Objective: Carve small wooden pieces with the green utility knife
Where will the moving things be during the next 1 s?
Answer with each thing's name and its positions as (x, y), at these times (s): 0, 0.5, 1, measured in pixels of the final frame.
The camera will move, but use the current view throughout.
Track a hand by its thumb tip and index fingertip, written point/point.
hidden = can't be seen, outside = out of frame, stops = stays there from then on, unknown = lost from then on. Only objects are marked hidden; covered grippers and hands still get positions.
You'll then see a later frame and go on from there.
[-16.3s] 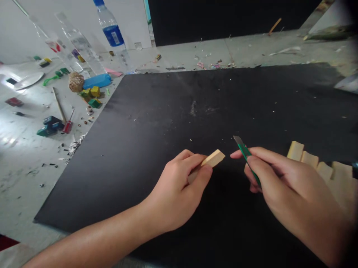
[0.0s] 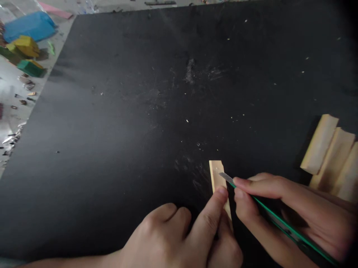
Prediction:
left hand: (219, 243)/(226, 229) (200, 231)/(217, 220) (201, 233)/(210, 219)

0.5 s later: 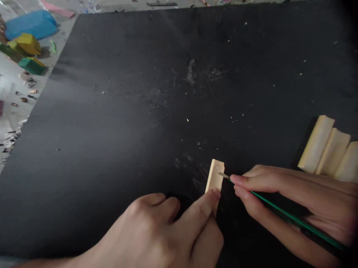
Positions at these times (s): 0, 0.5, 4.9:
narrow pale bamboo strip: (214, 186) (213, 185) (182, 185)
left hand: (200, 227)/(216, 217) (201, 229)/(210, 216) (174, 238)/(195, 196)
right hand: (247, 184)/(232, 182) (241, 185)/(238, 177) unknown

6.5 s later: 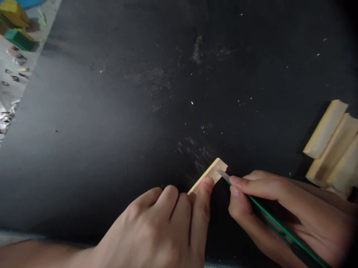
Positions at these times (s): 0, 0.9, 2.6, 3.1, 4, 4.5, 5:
narrow pale bamboo strip: (205, 180) (205, 179) (206, 180) (199, 177) (186, 169) stops
green utility knife: (272, 221) (271, 219) hidden hidden (263, 236) (261, 236) (260, 237)
left hand: (222, 248)/(209, 188) (211, 237)/(208, 189) (192, 209)/(205, 187) (187, 183)/(195, 179) (174, 200)/(191, 179) (173, 203)/(194, 175) (180, 208)/(194, 175)
right hand: (237, 188)/(234, 190) (234, 188)/(230, 183) unknown

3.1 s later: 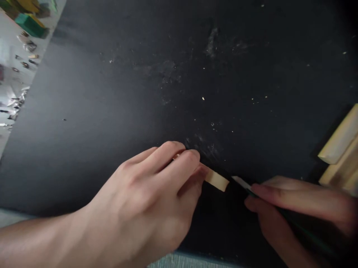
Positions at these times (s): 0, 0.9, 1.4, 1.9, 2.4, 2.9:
narrow pale bamboo strip: (208, 174) (194, 166) stops
green utility knife: hidden (273, 239) (272, 239) (270, 240) (265, 241) (271, 235)
left hand: (197, 180)/(203, 176) (182, 196)/(198, 176) (181, 199)/(202, 172) (186, 204)/(202, 173) stops

